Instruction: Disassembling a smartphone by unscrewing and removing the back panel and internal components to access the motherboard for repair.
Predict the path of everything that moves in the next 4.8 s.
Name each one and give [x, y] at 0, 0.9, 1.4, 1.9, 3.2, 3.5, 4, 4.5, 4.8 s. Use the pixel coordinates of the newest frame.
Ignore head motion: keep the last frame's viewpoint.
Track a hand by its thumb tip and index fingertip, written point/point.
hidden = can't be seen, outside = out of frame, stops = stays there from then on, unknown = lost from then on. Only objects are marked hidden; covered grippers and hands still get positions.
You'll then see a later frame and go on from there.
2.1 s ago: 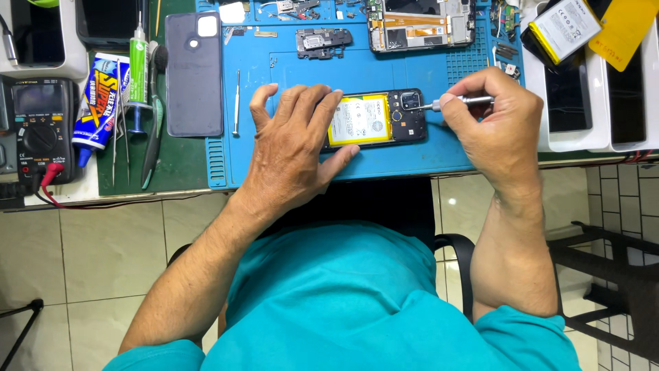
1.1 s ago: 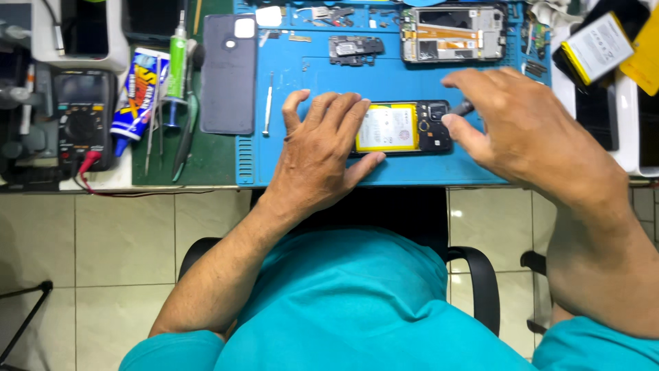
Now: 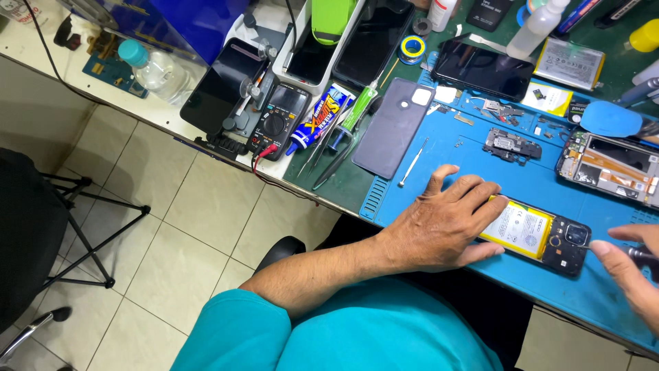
silver precision screwdriver with thick handle: [628, 253] [618, 247] [639, 263] [654, 274] [630, 249] [619, 244] [629, 252] [636, 257] [643, 260]
left hand: [499, 249]/[498, 202] [523, 232]/[522, 205] [467, 157]/[474, 167] [488, 148]/[477, 156] [515, 218]/[501, 207] stops
right hand: [596, 246]/[612, 233] [605, 245]/[612, 239] [629, 253]/[640, 251] [645, 260]/[654, 265] [619, 229]/[630, 240] [611, 241]/[623, 233] [621, 244]/[632, 245] [614, 249]/[624, 237] [631, 261]/[632, 247]

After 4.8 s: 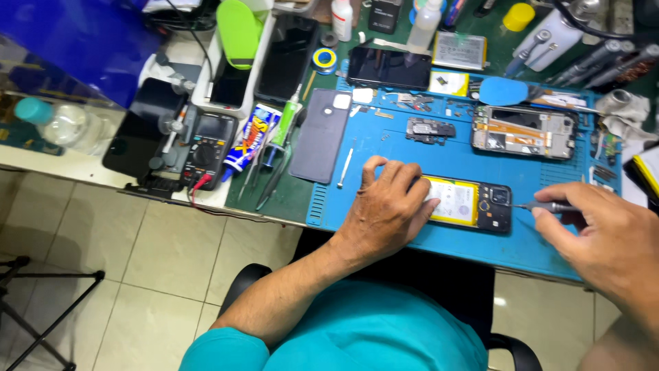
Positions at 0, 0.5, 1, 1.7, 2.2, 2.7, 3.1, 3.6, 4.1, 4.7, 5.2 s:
silver precision screwdriver with thick handle: [550, 207] [498, 201] [488, 209] [533, 209] [555, 239] [559, 241] [559, 240] [530, 219] [543, 221] stops
left hand: [436, 199]/[420, 191] [442, 201]/[437, 187] [442, 200]/[434, 201] [381, 129]/[378, 141] [367, 131]/[380, 136] [422, 192]/[423, 190] [444, 216]/[446, 196] [444, 217]/[442, 198] [443, 220]/[442, 197] stops
right hand: [541, 210]/[539, 198] [491, 202]/[495, 194] [476, 203]/[480, 196] [527, 203]/[531, 198] [552, 227]/[558, 230] [554, 227]/[560, 233] [555, 224]/[560, 232] [514, 204]/[542, 221] [511, 218]/[545, 211] [545, 230]/[526, 201] [541, 226]/[540, 214]

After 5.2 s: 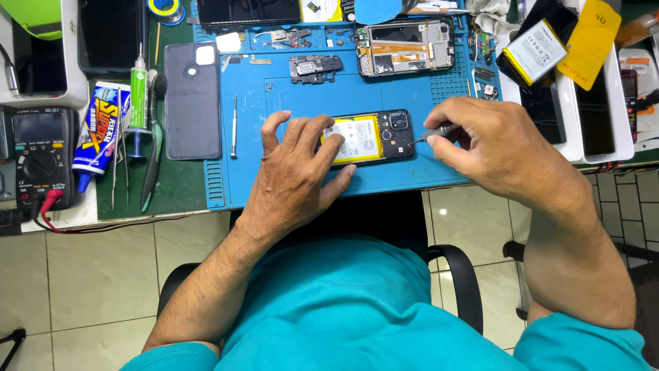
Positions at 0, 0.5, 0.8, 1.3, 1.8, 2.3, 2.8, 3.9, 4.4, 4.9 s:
silver precision screwdriver with thick handle: [438, 132] [404, 137] [433, 127] [448, 133] [447, 132] [421, 133] [421, 128] [414, 122] [416, 129] [420, 127]
left hand: [349, 165]/[335, 142] [355, 145]/[352, 147] [278, 96]/[283, 105] [280, 92]/[276, 80] [343, 146]/[338, 138] [348, 155]/[338, 140] [350, 158]/[339, 142] [361, 147]/[351, 132] [260, 92]/[274, 98] [305, 117]/[285, 132]
right hand: [433, 140]/[431, 129] [391, 143]/[394, 132] [420, 124]/[425, 120] [433, 128]/[440, 127] [434, 123]/[438, 131] [418, 139]/[397, 103] [425, 140]/[403, 107] [406, 127]/[411, 118] [405, 129]/[410, 121] [414, 118]/[417, 119]

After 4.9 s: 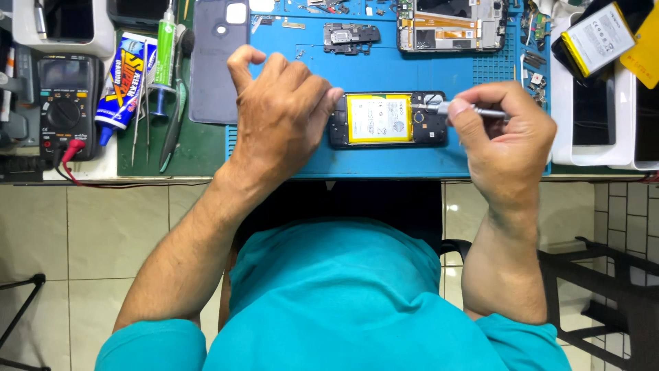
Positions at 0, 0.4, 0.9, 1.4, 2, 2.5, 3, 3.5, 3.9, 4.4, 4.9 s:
silver precision screwdriver with thick handle: [461, 109] [521, 85] [508, 111] [445, 82] [373, 83] [364, 81] [344, 77] [344, 75] [345, 73] [352, 65] [379, 69]
left hand: [338, 87]/[315, 102] [351, 142]/[336, 85] [350, 142]/[333, 84] [352, 152]/[325, 69] [348, 147]/[317, 89] [349, 150]/[317, 87] [348, 153]/[314, 93] [351, 155]/[315, 93] [357, 157]/[315, 90] [325, 108]/[310, 86] [268, 54]/[286, 49]
right hand: [457, 99]/[459, 100] [523, 73]/[523, 75] [496, 113]/[507, 99] [426, 83]/[442, 63] [361, 82]/[369, 75] [353, 78]/[361, 77] [325, 76]/[361, 72] [323, 68]/[351, 72] [328, 86]/[334, 64] [347, 73]/[347, 61] [368, 74]/[375, 69]

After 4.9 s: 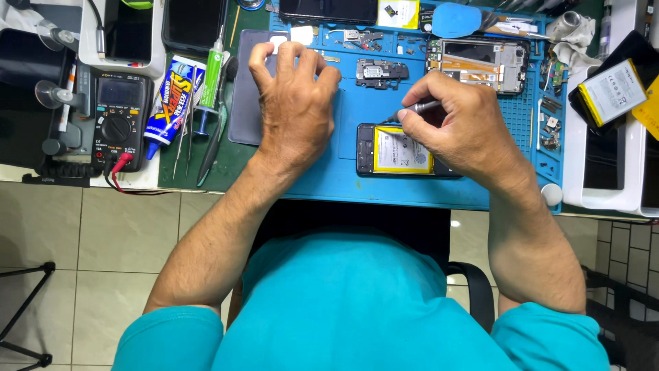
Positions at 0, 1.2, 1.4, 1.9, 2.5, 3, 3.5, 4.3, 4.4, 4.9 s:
silver precision screwdriver with thick handle: [411, 110] [387, 113] [390, 114] [387, 111] [392, 111] [403, 102] [395, 127] [373, 131] stops
left hand: [308, 88]/[326, 84] [331, 121]/[348, 101] [325, 114]/[341, 90] [356, 133]/[352, 116] [367, 151]/[357, 125] [356, 105]/[351, 118] [339, 93]/[337, 83] [342, 134]/[336, 125] [351, 133]/[342, 132] [347, 144]/[345, 140]
right hand: [400, 114]/[407, 110] [384, 122]/[367, 101] [379, 112]/[378, 107] [385, 118]/[366, 95] [379, 122]/[381, 103] [392, 102]/[400, 99] [383, 130]/[389, 128] [381, 146]/[339, 116] [348, 145]/[377, 124] [363, 137]/[381, 128]

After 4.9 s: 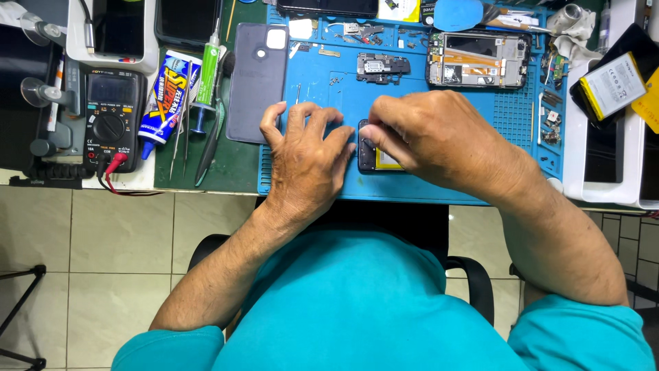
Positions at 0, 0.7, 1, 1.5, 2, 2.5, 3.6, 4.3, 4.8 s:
silver precision screwdriver with thick handle: [377, 130] [400, 112] [398, 133] [390, 138] [382, 140] [374, 143] [400, 141] hidden hidden
left hand: [350, 141]/[348, 137] [338, 112]/[345, 122] [314, 80]/[337, 69] [349, 124]/[350, 113] [345, 145]/[347, 136] [344, 146]/[345, 138] [344, 102]/[342, 93] [349, 152]/[343, 150] [301, 82]/[326, 62]
right hand: [367, 134]/[384, 125] [393, 116]/[395, 110] [392, 138]/[394, 134] [380, 140]/[394, 139] [383, 156]/[352, 132] [372, 153]/[363, 131] [388, 143]/[396, 138] [379, 152]/[354, 141] [368, 146]/[383, 148]

